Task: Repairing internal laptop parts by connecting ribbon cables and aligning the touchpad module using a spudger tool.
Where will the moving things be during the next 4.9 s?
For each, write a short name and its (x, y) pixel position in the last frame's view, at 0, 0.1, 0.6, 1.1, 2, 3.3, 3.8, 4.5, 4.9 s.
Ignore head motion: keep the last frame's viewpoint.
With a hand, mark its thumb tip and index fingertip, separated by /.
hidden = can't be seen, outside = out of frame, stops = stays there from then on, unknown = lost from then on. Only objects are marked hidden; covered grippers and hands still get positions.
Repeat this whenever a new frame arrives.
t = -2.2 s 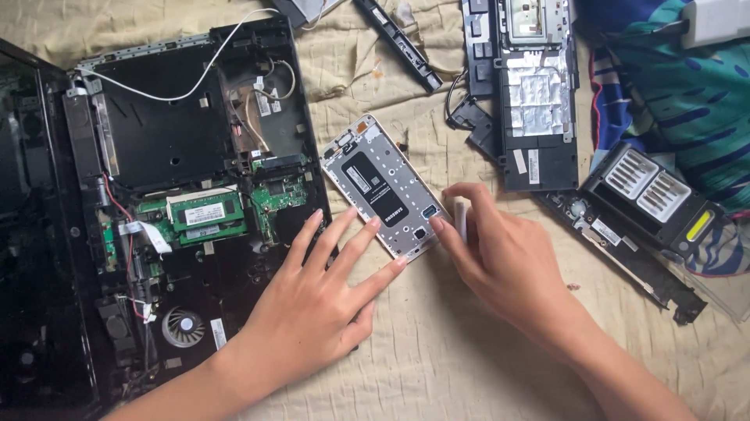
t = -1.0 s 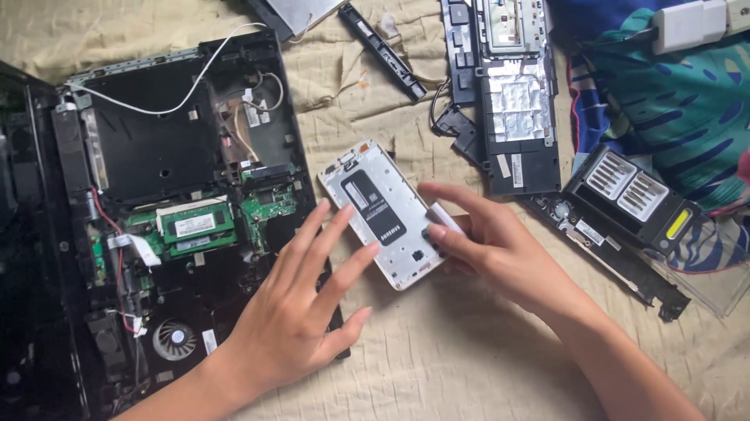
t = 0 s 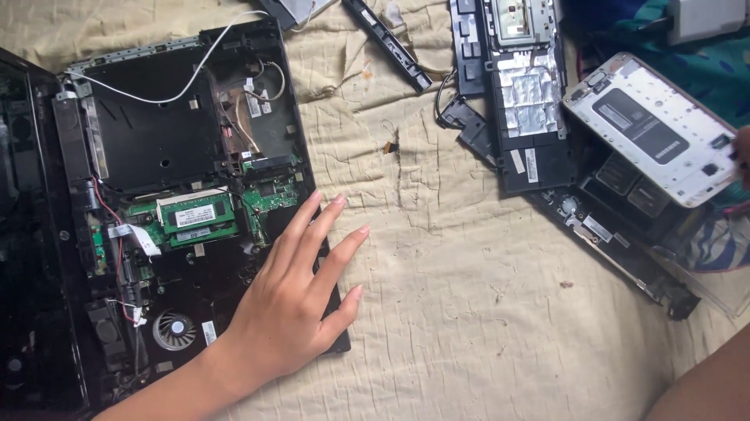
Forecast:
white Samsung phone frame: (611, 122) (607, 126) (588, 150) stops
long black palm rest panel with touchpad module: (526, 53) (526, 53) (526, 53) (526, 53) (526, 53) (474, 248) (470, 248) (451, 246) (422, 222)
white precision screwdriver: (680, 139) (671, 144) (621, 166) (551, 215) (507, 269) (526, 249) (523, 241) (572, 213) (533, 222)
left hand: (360, 286)/(366, 234) (360, 283)/(366, 232) (363, 276)/(372, 229) (362, 262)/(375, 233) (349, 275)/(363, 253) (395, 313)/(405, 300) (440, 386)/(451, 366) (438, 398)/(459, 372) (435, 372)/(447, 345)

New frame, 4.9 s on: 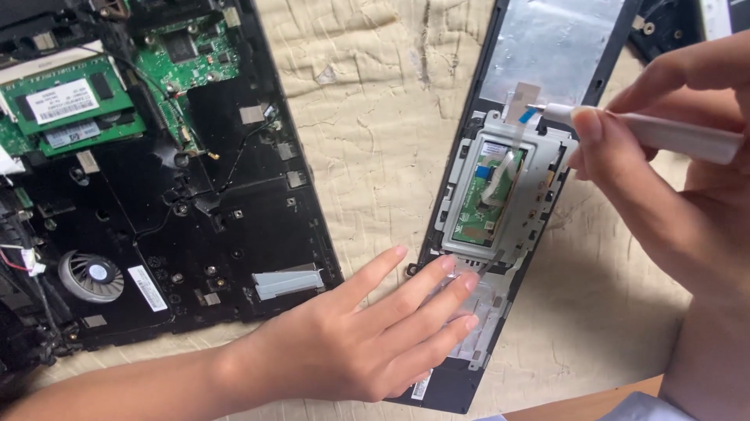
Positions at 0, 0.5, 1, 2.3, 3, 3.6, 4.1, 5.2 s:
long black palm rest panel with touchpad module: (502, 193) (499, 199) (495, 202) (485, 214) (485, 211) stops
white precision screwdriver: (645, 131) (602, 137) (602, 122) hidden hidden hidden hidden hidden
left hand: (451, 353)/(468, 313) (448, 353)/(465, 319) (453, 345)/(459, 320) (424, 356)/(454, 334) (418, 355)/(450, 333) (421, 358)/(447, 335) (420, 360)/(444, 337) (418, 357)/(441, 334)
right hand: (581, 108)/(622, 88) (551, 109)/(558, 119) (538, 95)/(540, 71) (514, 149)/(509, 148) (526, 144)/(523, 134) (508, 156)/(522, 136) (502, 159)/(510, 136) (502, 154)/(510, 140)

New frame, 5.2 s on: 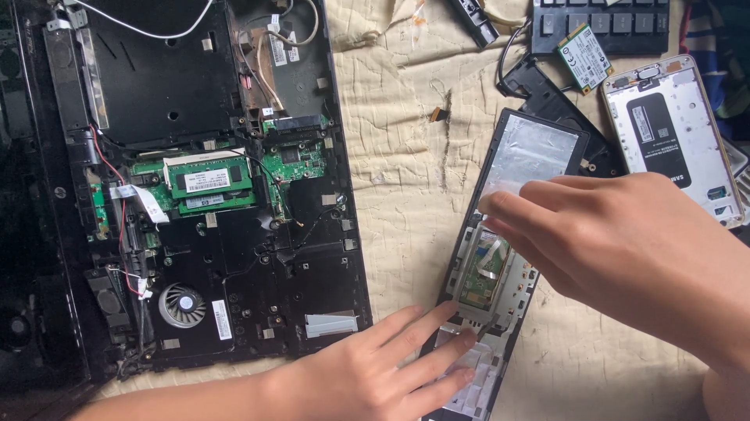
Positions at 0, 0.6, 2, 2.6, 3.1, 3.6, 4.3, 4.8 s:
white precision screwdriver: hidden hidden hidden (509, 228) (515, 223) (518, 216) (526, 220) (530, 220)
right hand: (506, 235)/(511, 227) (517, 231)/(498, 212) (495, 243)/(504, 216) (502, 241)/(492, 201) (513, 235)/(526, 212) (507, 231)/(509, 203) (526, 234)/(521, 210) (518, 237)/(520, 201)

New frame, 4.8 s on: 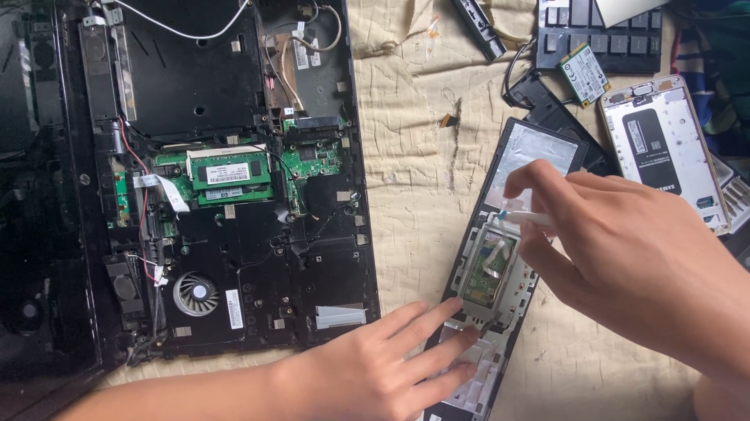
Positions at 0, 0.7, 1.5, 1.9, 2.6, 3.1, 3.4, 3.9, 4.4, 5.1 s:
white precision screwdriver: (531, 219) hidden hidden (511, 218) (514, 217) (517, 217) hidden hidden hidden hidden
right hand: (519, 234)/(522, 201) (517, 221)/(524, 195) (512, 219)/(525, 227) (509, 232)/(512, 215) (515, 218)/(508, 205) (516, 232)/(516, 217) (514, 225)/(537, 232) (520, 227)/(536, 233) (508, 225)/(516, 213) (503, 218)/(499, 222)

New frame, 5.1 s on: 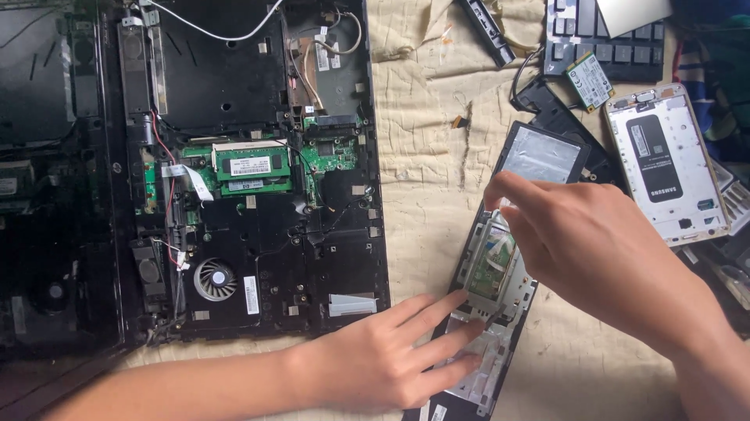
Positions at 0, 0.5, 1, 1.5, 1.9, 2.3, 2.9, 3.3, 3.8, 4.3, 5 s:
white precision screwdriver: hidden (532, 217) (537, 216) (528, 206) (521, 198) hidden hidden hidden hidden hidden hidden
left hand: (455, 369)/(469, 357) (450, 379)/(473, 363) (457, 374)/(478, 359) (463, 362)/(476, 348) (458, 357)/(476, 343) (464, 363)/(473, 344) (464, 361)/(470, 347) stops
right hand: (508, 212)/(504, 217) (511, 216)/(513, 191) (518, 219)/(514, 194) (512, 235)/(514, 198) (503, 210)/(524, 203) (520, 221)/(512, 206) (512, 217)/(518, 208) (522, 223)/(506, 203) (511, 216)/(518, 210) (515, 218)/(500, 205) (524, 226)/(500, 205)

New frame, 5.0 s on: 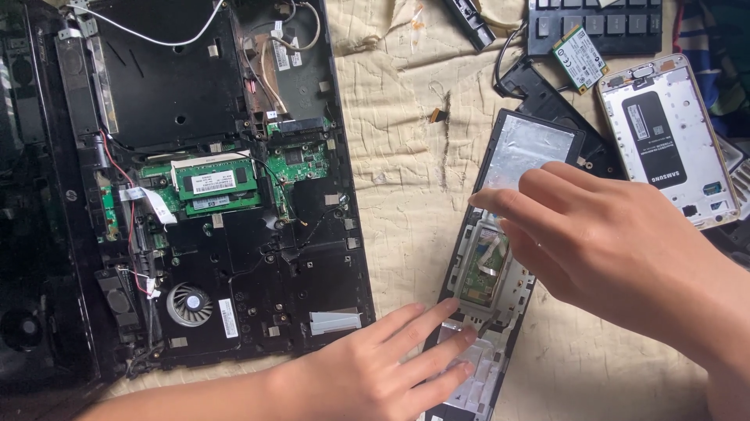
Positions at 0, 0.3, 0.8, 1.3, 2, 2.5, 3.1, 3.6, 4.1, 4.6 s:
white precision screwdriver: hidden hidden hidden (517, 217) hidden hidden (580, 180) (571, 169) (583, 165) (656, 181)
left hand: (446, 380)/(459, 368) (448, 381)/(460, 368) (450, 383)/(460, 367) (446, 383)/(463, 370) (442, 401)/(462, 379) outside/(463, 398) (436, 406)/(468, 380) (417, 418)/(463, 359) unknown
right hand: (514, 231)/(486, 210) (521, 229)/(487, 208) (504, 214)/(496, 204) (495, 231)/(487, 176) (496, 220)/(480, 208) (511, 231)/(489, 208) (550, 165)/(550, 164) (548, 166)/(557, 157) (554, 155)/(561, 150) (619, 177)/(598, 170)

